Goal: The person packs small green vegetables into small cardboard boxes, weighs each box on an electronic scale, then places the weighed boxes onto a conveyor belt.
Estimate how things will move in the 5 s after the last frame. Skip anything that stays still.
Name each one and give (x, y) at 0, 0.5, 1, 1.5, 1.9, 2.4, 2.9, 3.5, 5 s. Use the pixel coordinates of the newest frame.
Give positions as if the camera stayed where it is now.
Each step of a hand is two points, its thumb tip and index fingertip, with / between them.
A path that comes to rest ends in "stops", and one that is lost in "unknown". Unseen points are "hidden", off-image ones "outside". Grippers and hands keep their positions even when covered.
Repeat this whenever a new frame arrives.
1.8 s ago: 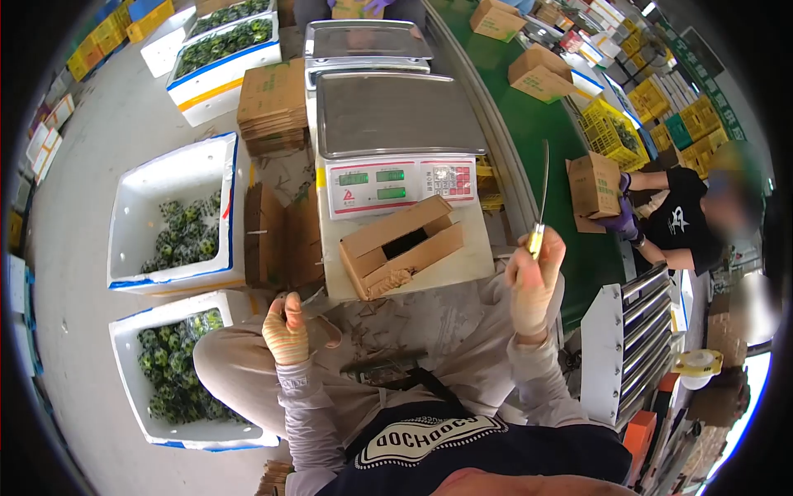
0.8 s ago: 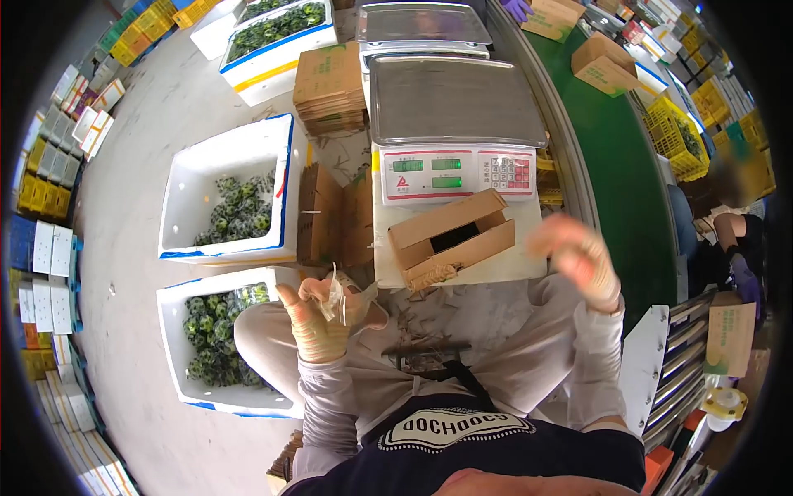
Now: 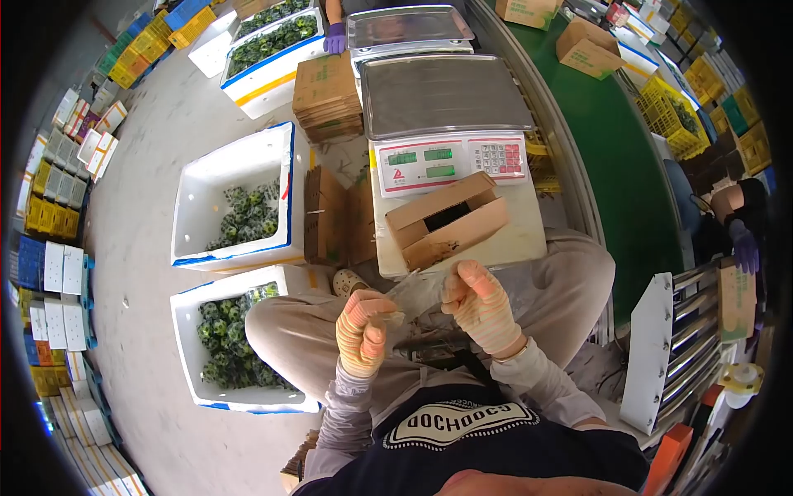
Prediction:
strip of clear tape: (415, 295) (403, 306) (457, 281) (499, 307) (527, 478) hidden hidden hidden hidden
left hand: (386, 327)/(392, 304) (372, 320)/(366, 259) (452, 322)/(446, 280) (488, 325)/(484, 301) (513, 368)/(529, 322) (513, 350)/(523, 311) (510, 347)/(519, 309) (502, 344)/(511, 309) (447, 335)/(453, 283)
right hand: (472, 273)/(457, 274) (413, 326)/(411, 302) (478, 282)/(474, 272) (509, 340)/(512, 307) (540, 476)/(538, 467) outside outside outside outside

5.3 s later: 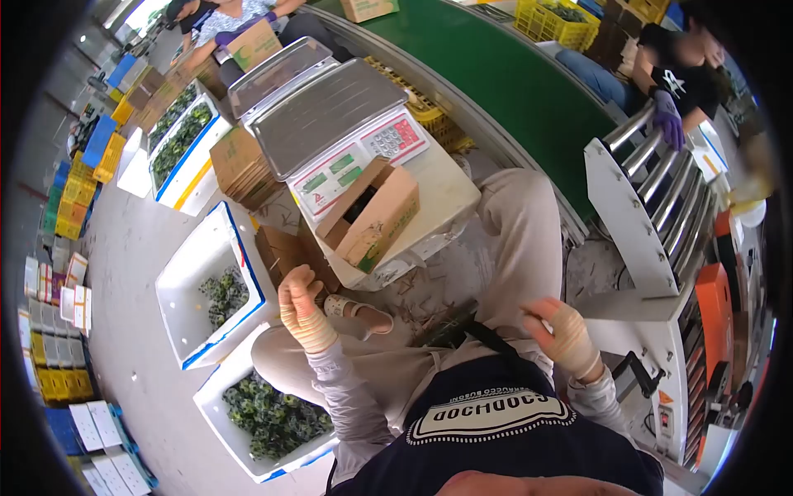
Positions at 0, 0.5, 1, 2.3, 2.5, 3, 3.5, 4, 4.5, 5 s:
left hand: (295, 280)/(297, 268) (362, 242)/(328, 224) (369, 238)/(349, 210) (379, 214)/(373, 179) (370, 222)/(355, 186) (369, 234)/(361, 199) (379, 226)/(364, 201) (364, 241)/(318, 199) (279, 254)/(276, 257) (325, 255)/(305, 249)
right hand: (529, 323)/(528, 306) (383, 235)/(364, 201) (379, 231)/(371, 214) (405, 188)/(403, 178) (409, 188)/(406, 178) (405, 189)/(407, 181) (408, 188)/(407, 177) (410, 170)/(425, 195) (421, 134)/(414, 150) (413, 138)/(408, 154)

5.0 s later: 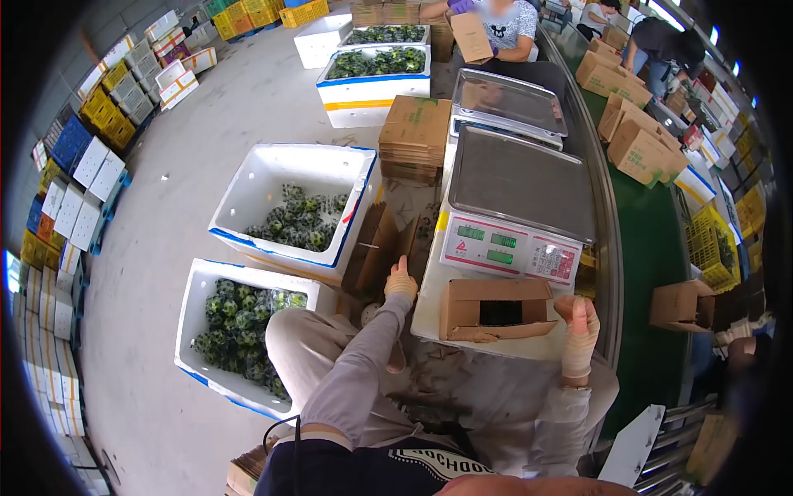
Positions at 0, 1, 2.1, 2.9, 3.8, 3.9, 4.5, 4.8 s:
intact cardboard box: (406, 244) (435, 182) (438, 228) (500, 255) (423, 409) (431, 403) (407, 396) (399, 351)
left hand: (412, 279)/(402, 258) (342, 228)/(358, 196) (398, 270)/(396, 225) (463, 285)/(509, 217) (401, 405)/(493, 356) (427, 396)/(503, 356) (403, 393)/(472, 341) (322, 323)/(383, 293)
right hand: (582, 301)/(565, 303) (521, 318)/(545, 267) (462, 267)/(458, 252) (523, 296)/(540, 251) (528, 358)/(525, 340) (524, 361)/(533, 345) (553, 355)/(556, 330) (534, 357)/(569, 284)

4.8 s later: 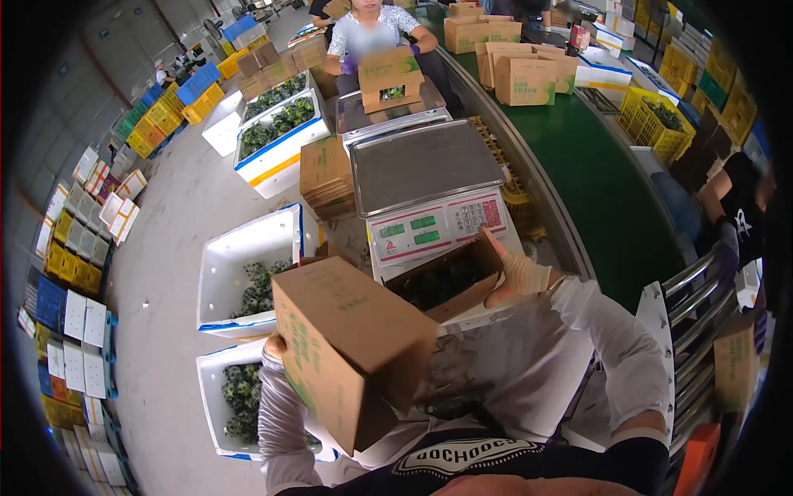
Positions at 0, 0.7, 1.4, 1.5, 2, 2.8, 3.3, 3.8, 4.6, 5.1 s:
torn cardboard box: (446, 281) (472, 254) (475, 304) (473, 305) (421, 295) (441, 286) (505, 311) (597, 410) (598, 436) hidden
intact cardboard box: (353, 347) (374, 315) (445, 323) (445, 322) (452, 321) (464, 325) (456, 318) (402, 316) (401, 317) (438, 322)
wrapped green vegetables: (440, 284) (478, 245) hidden hidden hidden (501, 355) (465, 333) (403, 334) (393, 338) (437, 332)
left hand: (281, 346)/(322, 308) (337, 343)/(352, 319) (403, 338)/(432, 317) (407, 337)/(437, 318) (409, 334)/(442, 320) (416, 333)/(446, 321) (403, 331)/(427, 314) (424, 313)/(447, 305) (427, 315)/(457, 312) (387, 334)/(415, 307)
right hand: (491, 304)/(486, 226) (533, 266)/(508, 166) (430, 272)/(455, 253) (427, 272)/(459, 254) (383, 256)/(434, 226) (402, 224)/(439, 214) (633, 319)/(551, 206) (606, 453)/(667, 380) (593, 459)/(651, 420) (494, 408)/(496, 394)

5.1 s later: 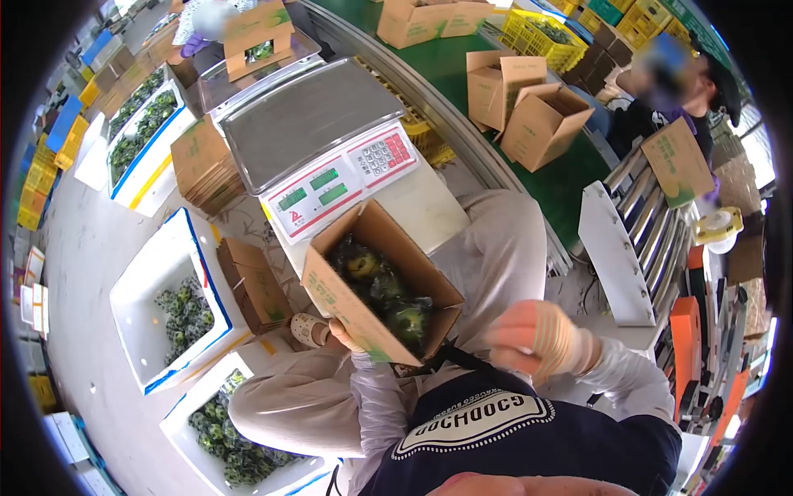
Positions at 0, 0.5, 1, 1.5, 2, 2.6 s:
intact cardboard box: (382, 284) (392, 289) (333, 93) (286, 93) (279, 106) (296, 111)
wrapped green vegetables: (385, 295) (388, 267) (309, 88) (282, 93) hidden hidden
left hand: (333, 319)/(350, 277) (342, 325)/(357, 288) (214, 149)/(246, 125) (232, 114)/(223, 115) (253, 91)/(209, 70) (223, 116)/(248, 110)
right hand: (497, 357)/(493, 343) (414, 339)/(400, 331) (398, 107)/(361, 87) (337, 87)/(345, 51) (296, 85)/(299, 39) (308, 84)/(312, 64)

